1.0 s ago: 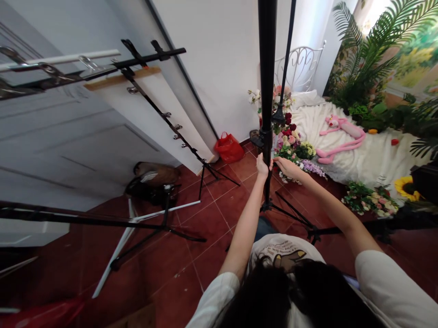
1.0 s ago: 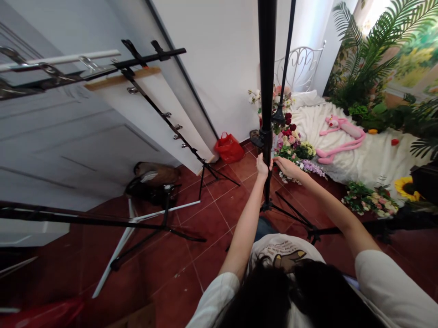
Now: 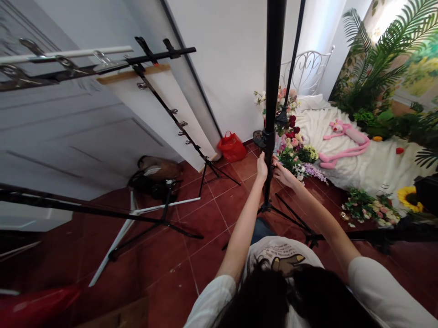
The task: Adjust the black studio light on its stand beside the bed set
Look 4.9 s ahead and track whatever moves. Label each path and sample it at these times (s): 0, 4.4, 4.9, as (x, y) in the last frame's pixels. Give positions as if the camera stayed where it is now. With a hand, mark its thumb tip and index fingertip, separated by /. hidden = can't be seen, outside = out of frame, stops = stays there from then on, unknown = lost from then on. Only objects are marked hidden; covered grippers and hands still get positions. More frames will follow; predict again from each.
black light stand with softbox: (271, 100) (266, 143) (266, 143)
black LED studio light on stand: (426, 214) outside outside
left hand: (262, 147)/(273, 160) (392, 222)/(386, 228) (408, 216)/(400, 235)
right hand: (274, 162)/(273, 168) (404, 214)/(421, 215) (436, 206)/outside

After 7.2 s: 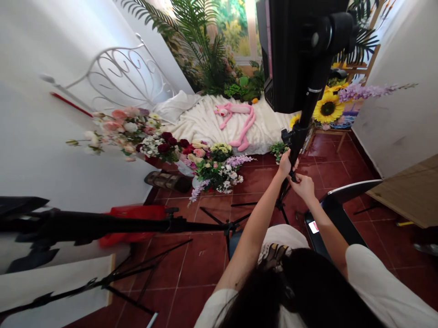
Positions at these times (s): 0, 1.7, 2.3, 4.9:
black light stand with softbox: (92, 224) (92, 224) outside (37, 159)
black LED studio light on stand: (313, 91) (282, 167) stops
left hand: (290, 145)/(295, 161) (167, 232)/(175, 234) (132, 226)/(162, 217) (143, 220)/(170, 214)
right hand: (288, 176)/(299, 184) (270, 188)/(278, 195) (230, 198)/(244, 199) (184, 202)/(174, 208)

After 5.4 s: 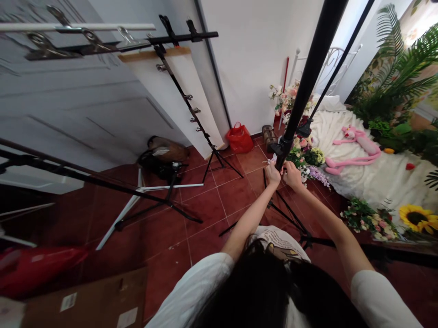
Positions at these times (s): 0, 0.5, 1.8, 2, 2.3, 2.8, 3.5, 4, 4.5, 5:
black light stand with softbox: (297, 111) (297, 110) (300, 110) (300, 111) (299, 111) (300, 113) (300, 113) (301, 114) (298, 114) (276, 134)
right hand: (285, 172)/(281, 168) (277, 160)/(287, 145) (271, 169)/(273, 166) (272, 173)/(275, 167) (287, 176)/(282, 167) (283, 166)/(281, 166) (282, 163)/(286, 164) (280, 164)/(283, 165) (295, 185)/(294, 186) (356, 254)/(353, 253)

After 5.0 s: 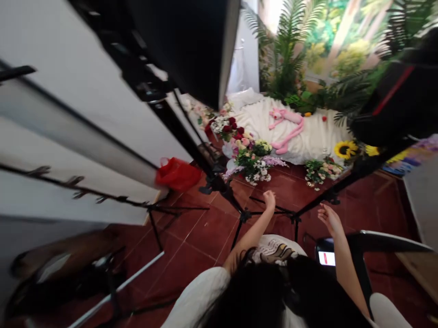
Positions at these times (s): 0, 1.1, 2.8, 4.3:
black LED studio light on stand: (400, 123) (393, 126) (389, 131) (364, 142)
left hand: (271, 189)/(273, 188) (341, 171)/(343, 187) (338, 174)/(340, 183) (336, 181)/(335, 188)
right hand: (322, 204)/(321, 204) (333, 202)/(330, 201) (350, 155)/(362, 152) (336, 192)/(348, 192)

